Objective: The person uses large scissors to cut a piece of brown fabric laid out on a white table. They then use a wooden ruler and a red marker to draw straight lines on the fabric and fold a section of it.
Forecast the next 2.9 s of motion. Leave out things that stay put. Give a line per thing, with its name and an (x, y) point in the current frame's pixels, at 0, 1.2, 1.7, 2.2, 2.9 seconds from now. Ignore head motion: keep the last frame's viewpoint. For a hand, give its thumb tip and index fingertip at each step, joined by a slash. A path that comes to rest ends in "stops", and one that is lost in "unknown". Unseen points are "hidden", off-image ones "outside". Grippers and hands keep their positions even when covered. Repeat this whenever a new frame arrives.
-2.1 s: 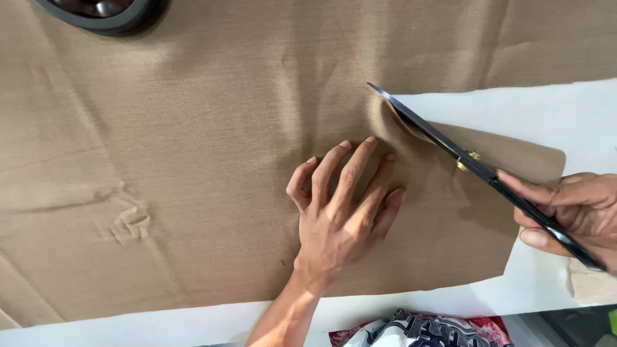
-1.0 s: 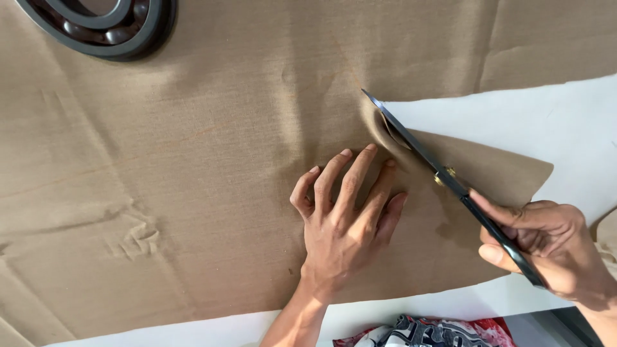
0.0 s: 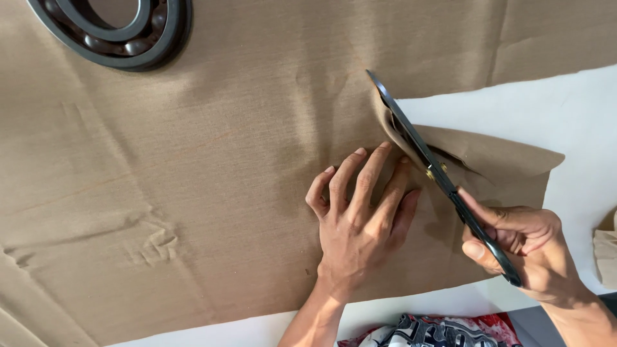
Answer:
large black tailor's scissors: (440, 174) (433, 175) (439, 170) outside (551, 94)
left hand: (410, 181)/(408, 172) (407, 184)/(406, 168) (409, 186)/(408, 173) (415, 201)/(408, 187) (426, 195)/(406, 178)
right hand: (468, 247)/(461, 189) (458, 251)/(453, 193) (472, 247)/(463, 188) outside outside/(591, 87)

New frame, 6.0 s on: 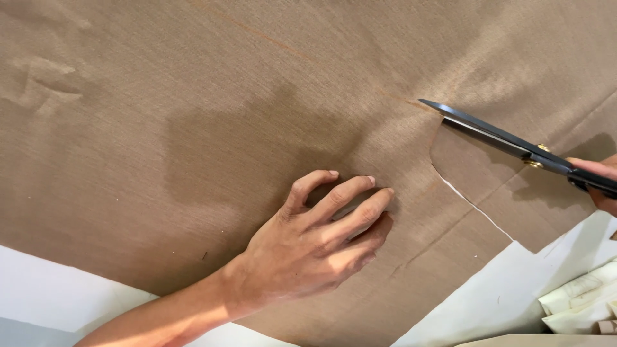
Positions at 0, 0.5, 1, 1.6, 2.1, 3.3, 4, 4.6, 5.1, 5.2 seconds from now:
large black tailor's scissors: hidden hidden (533, 154) (519, 152) (510, 144) (484, 132) (466, 124) (485, 164) (474, 173) (473, 153)
left hand: (379, 229)/(380, 222) (379, 230)/(381, 223) (377, 232)/(381, 228) (377, 228)/(382, 225) (375, 233)/(379, 228) (367, 225)/(374, 235) (365, 225)/(367, 236) (360, 227)/(372, 234) (371, 234)/(378, 232) (371, 234)/(376, 233)

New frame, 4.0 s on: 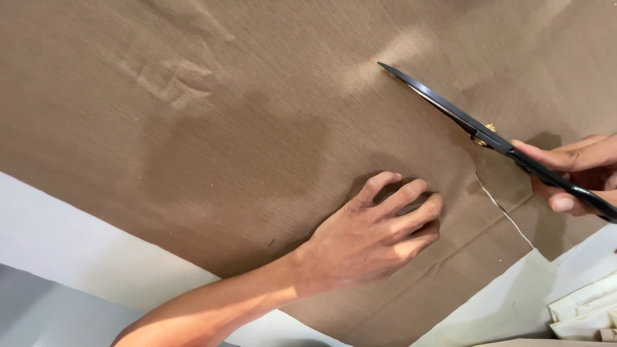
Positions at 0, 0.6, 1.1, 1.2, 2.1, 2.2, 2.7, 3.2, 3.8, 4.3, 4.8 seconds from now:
large black tailor's scissors: (494, 140) (511, 175) (502, 183) (502, 165) (476, 144) (476, 143) (468, 127) (454, 115) (442, 99) (436, 98) (419, 95)
right hand: (551, 207)/(518, 143) (569, 250)/(538, 180) (558, 256)/(527, 191) (573, 229)/(524, 172) (526, 214)/(499, 149) (527, 212)/(504, 147) (524, 199)/(490, 132) (530, 178)/(473, 120) (503, 171)/(458, 103) (498, 170)/(455, 102) (474, 170)/(446, 98)

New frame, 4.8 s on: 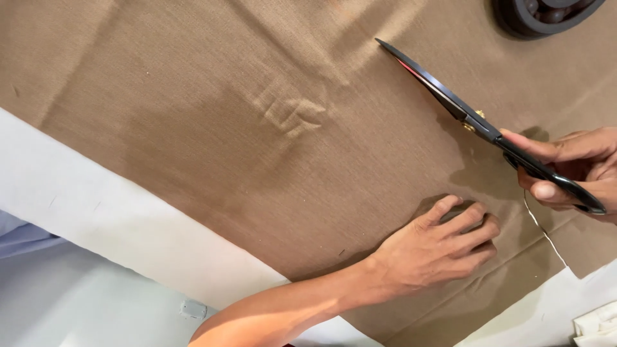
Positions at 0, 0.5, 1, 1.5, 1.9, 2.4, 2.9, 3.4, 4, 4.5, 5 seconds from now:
large black tailor's scissors: (483, 127) (469, 115) (460, 103) (454, 97) (442, 93) (446, 85) (447, 105) (451, 124) (527, 267) outside outside
left hand: (478, 242)/(478, 245) (477, 239)/(471, 248) (482, 243)/(475, 245) (482, 243)/(478, 246) (474, 239)/(479, 246) (479, 262)/(481, 252) outside outside outside outside outside
right hand: (535, 196)/(509, 132) (523, 184)/(495, 120) (517, 169)/(483, 109) (511, 166)/(478, 104) (492, 167)/(469, 102) (506, 152)/(471, 93) (503, 169)/(467, 103) (515, 196)/(460, 115) outside/(548, 272) outside outside

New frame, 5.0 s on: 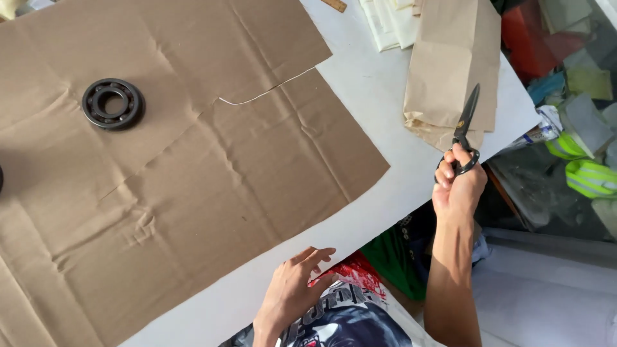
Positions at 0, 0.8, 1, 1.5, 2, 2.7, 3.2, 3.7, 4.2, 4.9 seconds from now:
large black tailor's scissors: (462, 129) (203, 179) (178, 182) (58, 162) (185, 142) (179, 132) (178, 139) (179, 144) (165, 153) (150, 162)
left hand: (339, 275)/(336, 254) (235, 312)/(234, 293) (156, 316)/(132, 303) (107, 256)/(94, 236) (114, 242)/(95, 233) (132, 236)/(114, 237) (129, 235)/(115, 235) (128, 235)/(113, 235) (112, 239)/(109, 238) (107, 244)/(103, 239)
right hand: (455, 147)/(458, 154) (246, 197)/(224, 170) (219, 194)/(195, 175) (96, 178)/(78, 149) (214, 137)/(191, 133) (197, 118)/(181, 120) (192, 126)/(181, 127) (198, 134)/(180, 133) (179, 143)/(168, 143) (164, 153)/(152, 151)

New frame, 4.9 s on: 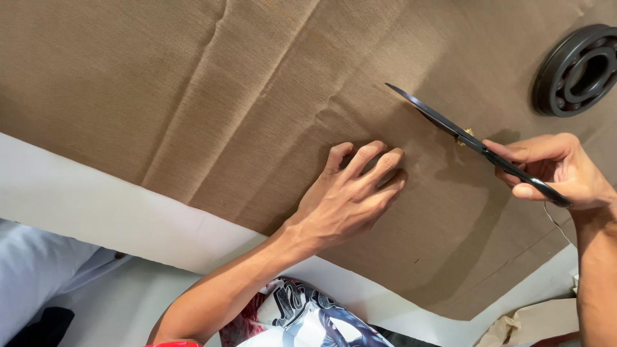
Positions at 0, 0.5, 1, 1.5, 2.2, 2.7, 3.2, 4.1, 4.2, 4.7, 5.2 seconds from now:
large black tailor's scissors: (471, 141) (464, 134) (456, 130) (443, 120) (424, 108) (398, 88) (382, 74) (364, 60) (366, 60) (346, 49) (322, 29)
left hand: (382, 179)/(393, 179) (373, 179)/(391, 180) (374, 180)/(389, 179) (374, 177)/(384, 177) (377, 174)/(380, 178) (378, 175)/(377, 179) (374, 171)/(377, 178) (372, 187)/(376, 185) (374, 187)/(376, 187) (373, 194)/(385, 183) (375, 179)/(378, 183)
right hand: (516, 195)/(491, 143) (509, 189)/(480, 136) (502, 188)/(476, 135) (479, 174)/(460, 125) (465, 164)/(442, 110) (448, 151)/(422, 92) (438, 134)/(406, 76) (409, 127)/(389, 63) (409, 126)/(389, 64) (390, 114)/(372, 51) (374, 97)/(349, 35)

